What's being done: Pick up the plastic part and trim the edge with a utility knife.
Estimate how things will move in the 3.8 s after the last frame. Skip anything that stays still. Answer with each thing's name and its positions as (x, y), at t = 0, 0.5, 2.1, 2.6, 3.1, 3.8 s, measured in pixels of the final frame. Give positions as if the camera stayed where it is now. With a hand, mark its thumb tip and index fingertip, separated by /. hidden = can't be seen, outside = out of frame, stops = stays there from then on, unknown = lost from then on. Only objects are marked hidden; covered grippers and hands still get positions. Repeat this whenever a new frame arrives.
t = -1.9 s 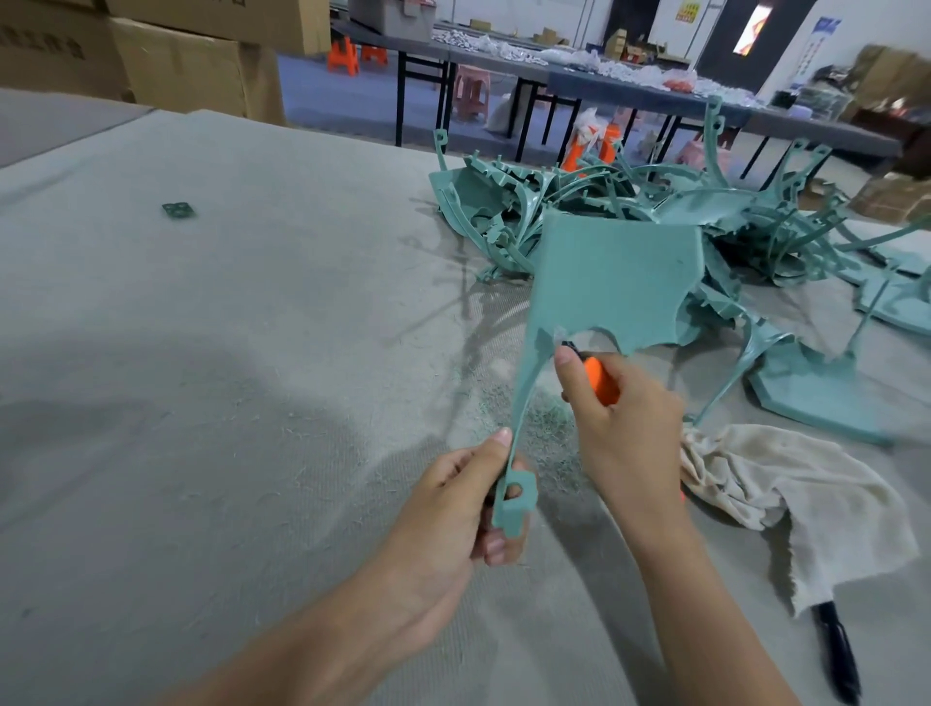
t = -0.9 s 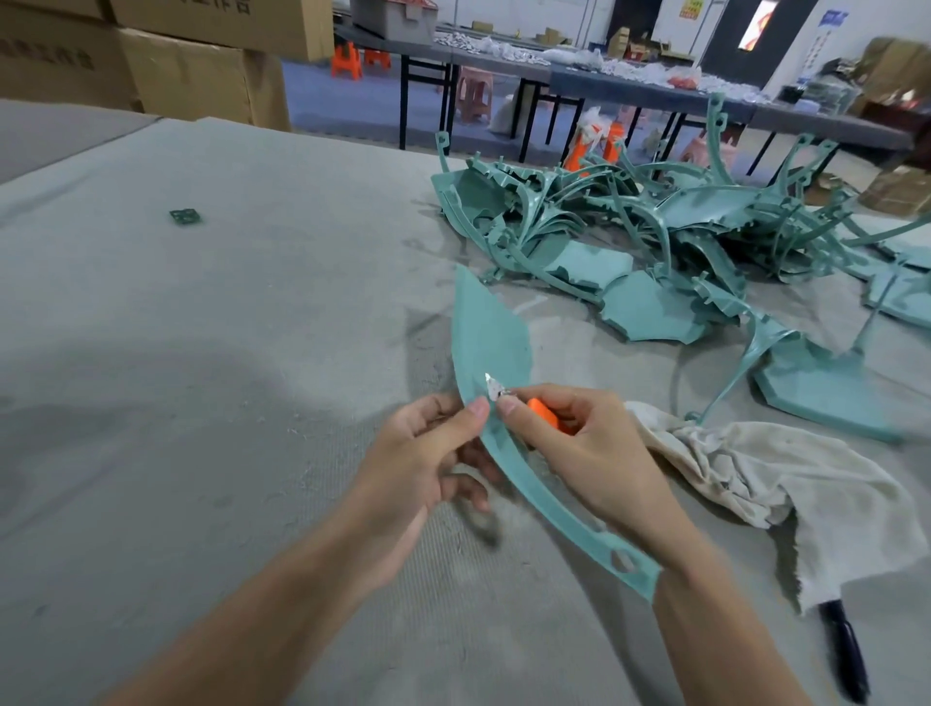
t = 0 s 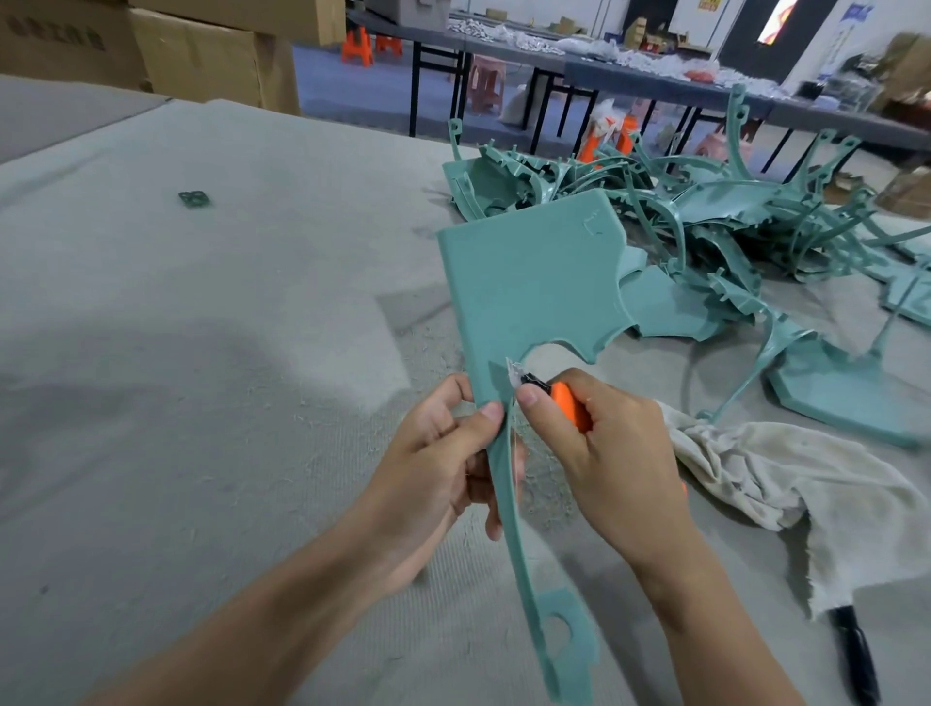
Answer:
teal plastic part: (524, 313) (521, 316) (528, 311) (552, 294) (557, 298) (544, 295)
orange utility knife: (573, 409) (588, 422) (598, 423) (592, 427) stops
left hand: (504, 406)/(521, 407) (504, 405)/(515, 410) (522, 423)/(534, 417) (490, 425)/(509, 431) (508, 420)/(530, 418) (506, 411)/(522, 411)
right hand: (525, 386)/(562, 433) (522, 387)/(573, 436) (535, 378)/(575, 419) (528, 386)/(566, 426) stops

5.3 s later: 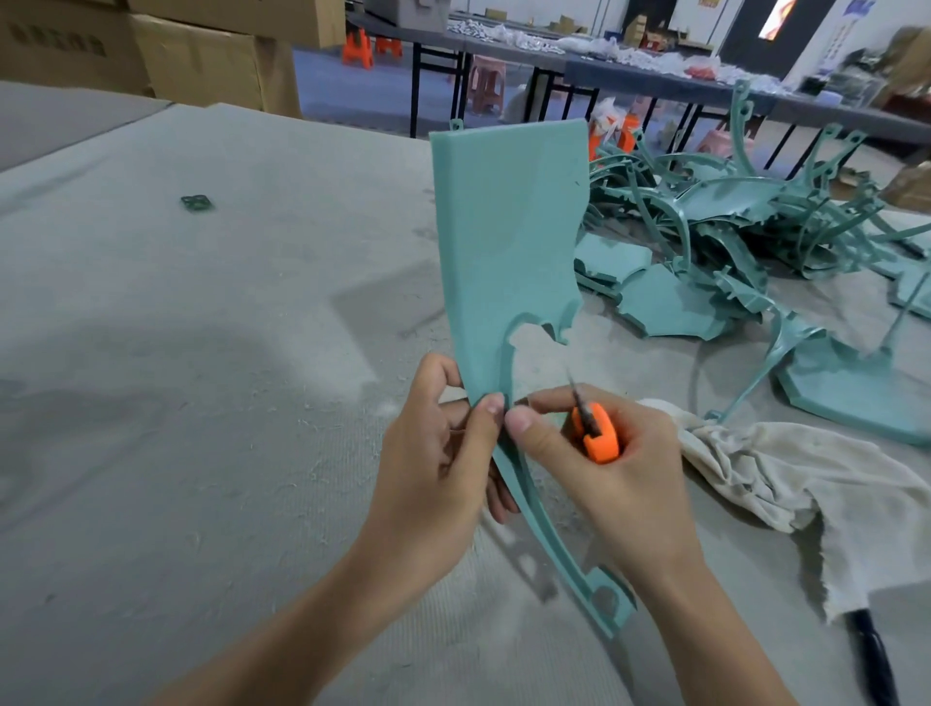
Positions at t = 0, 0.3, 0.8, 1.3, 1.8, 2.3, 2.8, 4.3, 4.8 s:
teal plastic part: (502, 277) (499, 275) (472, 265) (438, 247) (458, 261) (560, 298) (549, 315) (519, 299) (485, 368)
orange utility knife: (599, 434) (595, 435) (634, 427) (625, 424) (571, 450) (612, 422) (610, 432) (658, 431) (647, 420)
left hand: (500, 393)/(487, 400) (497, 391)/(486, 397) (468, 374)/(467, 383) (442, 361)/(444, 368) (460, 370)/(460, 376) (526, 411)/(529, 413) (530, 420)/(549, 412) (528, 416)/(538, 442) (478, 365)/(495, 413)
right hand: (507, 408)/(518, 429) (505, 418)/(526, 448) (552, 390)/(576, 430) (546, 403)/(540, 398) (500, 431)/(515, 460) (547, 394)/(537, 389) (553, 388)/(544, 407) (608, 373)/(601, 409) (579, 371)/(569, 425)

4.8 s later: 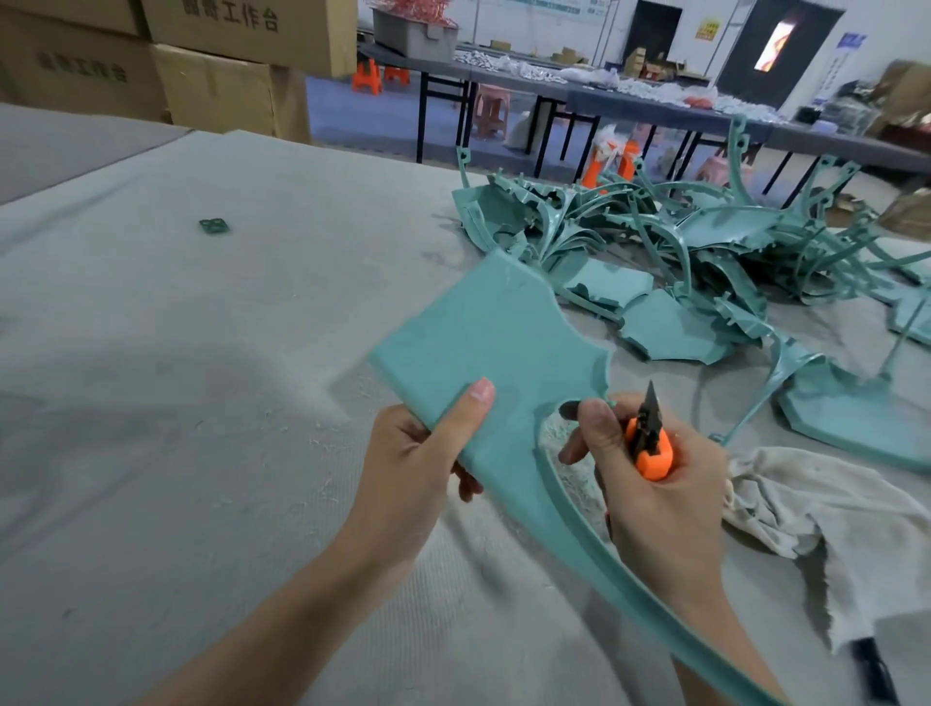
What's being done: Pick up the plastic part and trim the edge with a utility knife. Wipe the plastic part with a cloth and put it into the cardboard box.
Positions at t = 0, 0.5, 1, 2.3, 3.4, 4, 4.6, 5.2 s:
teal plastic part: (495, 393) (542, 481) (476, 385) (454, 367) (487, 450) (498, 387) (449, 161) (518, 307)
orange utility knife: (650, 450) (732, 405) (694, 464) (694, 531) stops
off-white cloth: (829, 517) (829, 517) (829, 517) (761, 503) hidden hidden hidden hidden
left hand: (488, 390)/(503, 436) (524, 460)/(503, 493) (463, 369)/(482, 383) (440, 365)/(457, 405) (485, 401)/(515, 412) (510, 316)/(491, 382) (452, 286)/(476, 307) (486, 302)/(523, 365)
right hand: (585, 398)/(574, 449) (624, 364)/(646, 348) (618, 407)/(646, 366) (735, 516)/(772, 473) (486, 347)/(458, 314) (534, 177)/(455, 119) (533, 372)/(488, 335) (737, 302)/(721, 270)

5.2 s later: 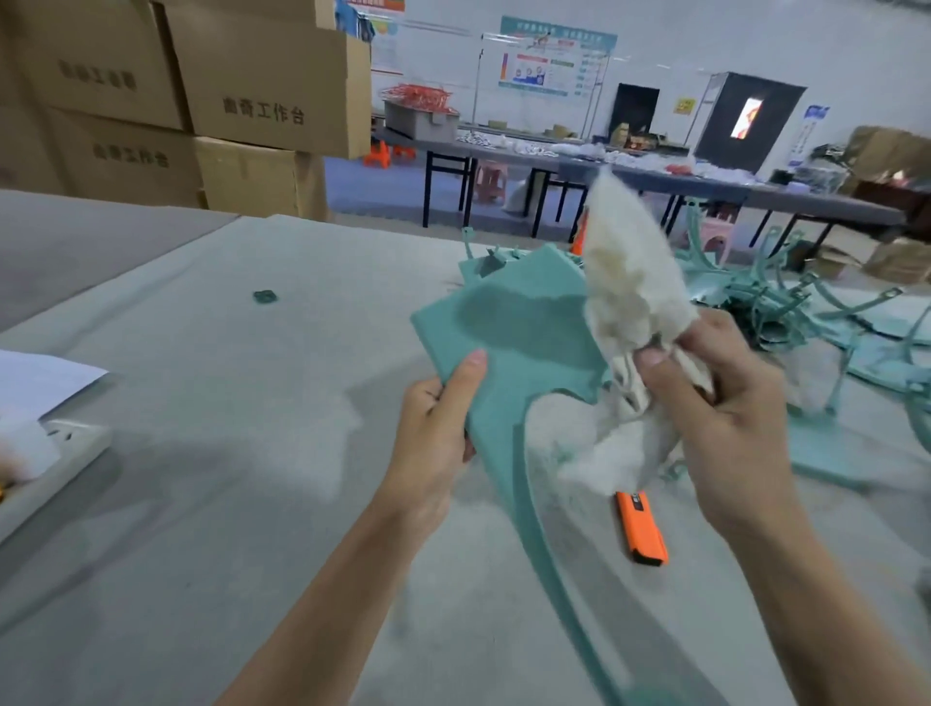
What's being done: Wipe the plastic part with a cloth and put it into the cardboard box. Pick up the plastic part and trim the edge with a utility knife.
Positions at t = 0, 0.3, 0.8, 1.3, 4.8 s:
teal plastic part: (509, 357) (527, 403) (424, 368) (515, 384) hidden
off-white cloth: (633, 328) (615, 303) (568, 526) (706, 356) hidden
left hand: (489, 354)/(513, 393) (516, 411)/(520, 459) (397, 373)/(417, 399) (522, 438)/(519, 400) unknown
right hand: (640, 351)/(626, 333) (622, 342)/(605, 324) (573, 529)/(559, 514) (715, 383)/(706, 371) unknown

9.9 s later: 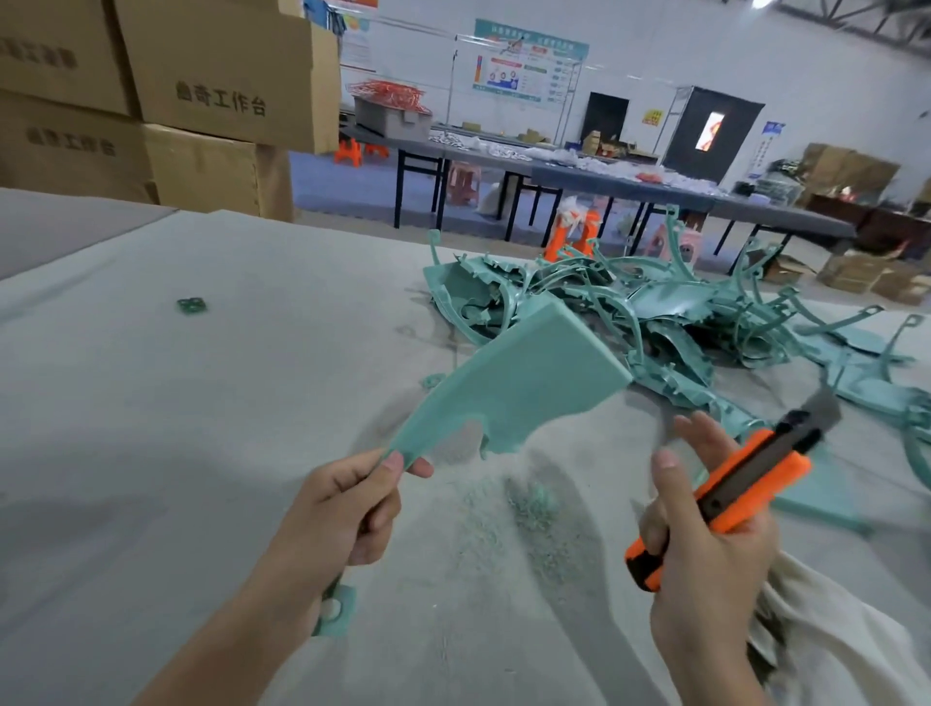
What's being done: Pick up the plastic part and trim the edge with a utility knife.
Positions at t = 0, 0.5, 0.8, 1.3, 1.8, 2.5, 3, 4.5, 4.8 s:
orange utility knife: (727, 492) (680, 504) (710, 483) (625, 491) (495, 540) (488, 507) (471, 553) (491, 548) (497, 539)
teal plastic part: (516, 386) (570, 439) (549, 511) (559, 413) (463, 441) (418, 434) (416, 408) (430, 429) (434, 433)
left hand: (396, 457)/(427, 477) (421, 513)/(443, 547) (389, 522)/(416, 555) (436, 475)/(460, 461) (466, 506)/(483, 472) (401, 461)/(402, 490) (371, 525)/(395, 434) (410, 513)/(414, 458) (417, 520)/(421, 465)
right hand: (670, 455)/(686, 421) (637, 471)/(656, 504) (670, 443)/(638, 460) (548, 478)/(588, 527) (450, 541)/(463, 534) (503, 514)/(474, 494) (467, 536)/(453, 516) (488, 535)/(482, 536) (489, 531)/(484, 535)

